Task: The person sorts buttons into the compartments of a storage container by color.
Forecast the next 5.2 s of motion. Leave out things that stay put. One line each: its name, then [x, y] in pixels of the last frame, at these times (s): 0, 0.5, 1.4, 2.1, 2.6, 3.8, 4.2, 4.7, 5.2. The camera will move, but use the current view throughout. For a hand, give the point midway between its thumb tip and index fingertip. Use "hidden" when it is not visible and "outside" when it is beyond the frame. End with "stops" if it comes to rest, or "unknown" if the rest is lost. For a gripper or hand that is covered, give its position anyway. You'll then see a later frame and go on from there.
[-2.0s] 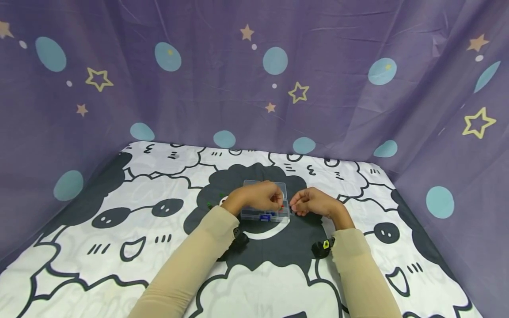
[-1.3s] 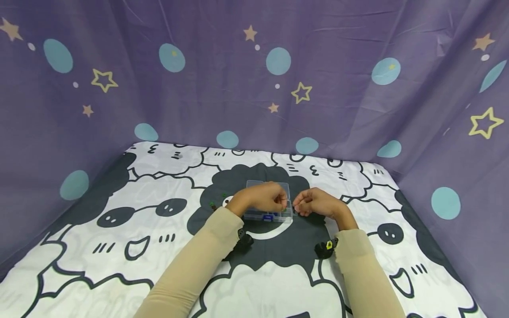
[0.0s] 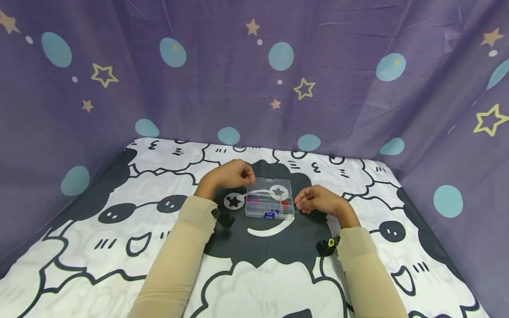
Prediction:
green button: hidden hidden hidden [224, 194] [224, 192] [251, 191] [258, 190] [265, 193] [271, 196]
left hand: [247, 184] [228, 184] [219, 192] [217, 192] [214, 186] [241, 188] [249, 189] [257, 192] [263, 196]

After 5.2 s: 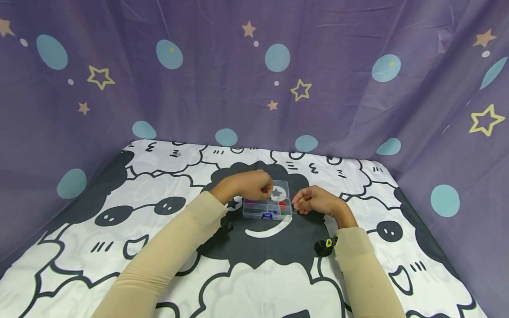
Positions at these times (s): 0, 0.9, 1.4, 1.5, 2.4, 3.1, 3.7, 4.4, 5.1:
green button: [269, 197] [281, 203] [283, 208] [284, 209] [284, 214] [284, 214] [284, 214] hidden hidden
left hand: [260, 197] [272, 205] [276, 206] [277, 206] [270, 202] [249, 197] [233, 197] [210, 198] [204, 203]

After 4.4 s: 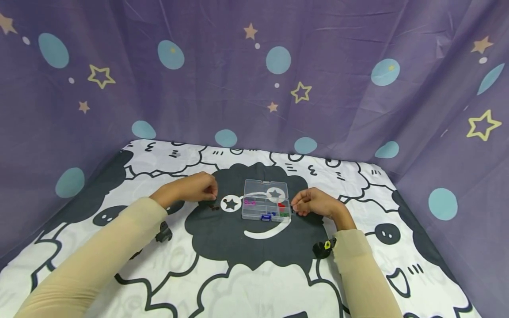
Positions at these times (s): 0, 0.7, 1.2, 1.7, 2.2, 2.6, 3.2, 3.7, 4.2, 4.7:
green button: [211, 205] [211, 205] [211, 204] [210, 203] [211, 203] [213, 202] [214, 203] [214, 201] [218, 199] [228, 201]
left hand: [209, 199] [203, 203] [203, 203] [201, 202] [202, 202] [204, 202] [207, 203] [206, 202] [210, 199] [221, 199]

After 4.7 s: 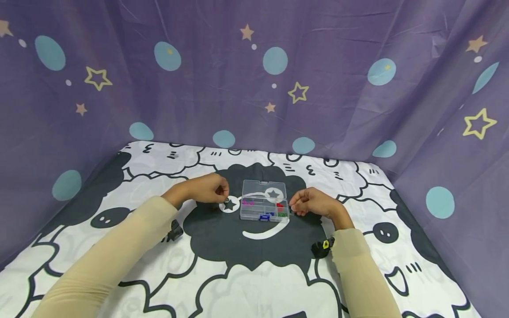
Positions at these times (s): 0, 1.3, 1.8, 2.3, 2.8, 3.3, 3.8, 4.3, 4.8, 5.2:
green button: [227, 201] [254, 203] [261, 203] [269, 203] [277, 206] [281, 210] [282, 213] [282, 214] hidden hidden
left hand: [219, 200] [246, 202] [252, 203] [260, 203] [268, 206] [273, 208] [275, 211] [266, 206] [252, 200] [239, 197]

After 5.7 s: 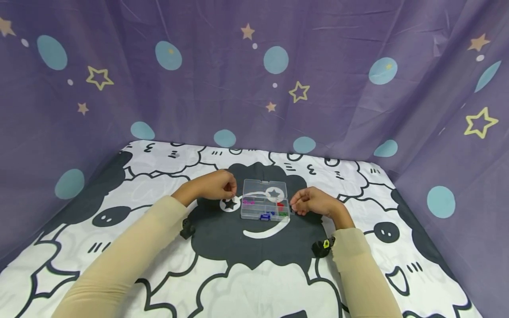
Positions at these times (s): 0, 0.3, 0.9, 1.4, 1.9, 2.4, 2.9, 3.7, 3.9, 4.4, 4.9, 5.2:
dark brown button: hidden hidden hidden [219, 203] [219, 202] [223, 198] [230, 198] [243, 201] [246, 202] [250, 208] [247, 212] [247, 212]
left hand: [227, 196] [221, 196] [218, 201] [215, 201] [213, 200] [217, 197] [222, 197] [236, 200] [239, 201] [243, 206] [240, 203] [232, 202]

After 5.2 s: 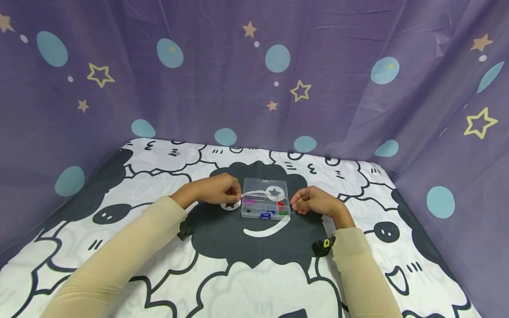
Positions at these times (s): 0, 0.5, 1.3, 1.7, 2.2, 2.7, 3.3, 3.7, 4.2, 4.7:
dark brown button: [213, 208] [213, 208] [213, 208] [212, 207] [211, 205] [215, 202] [221, 200] [227, 198] [236, 200] [245, 202]
left hand: [233, 201] [221, 201] [207, 205] [205, 205] [203, 204] [207, 202] [213, 198] [220, 197] [227, 197] [237, 200]

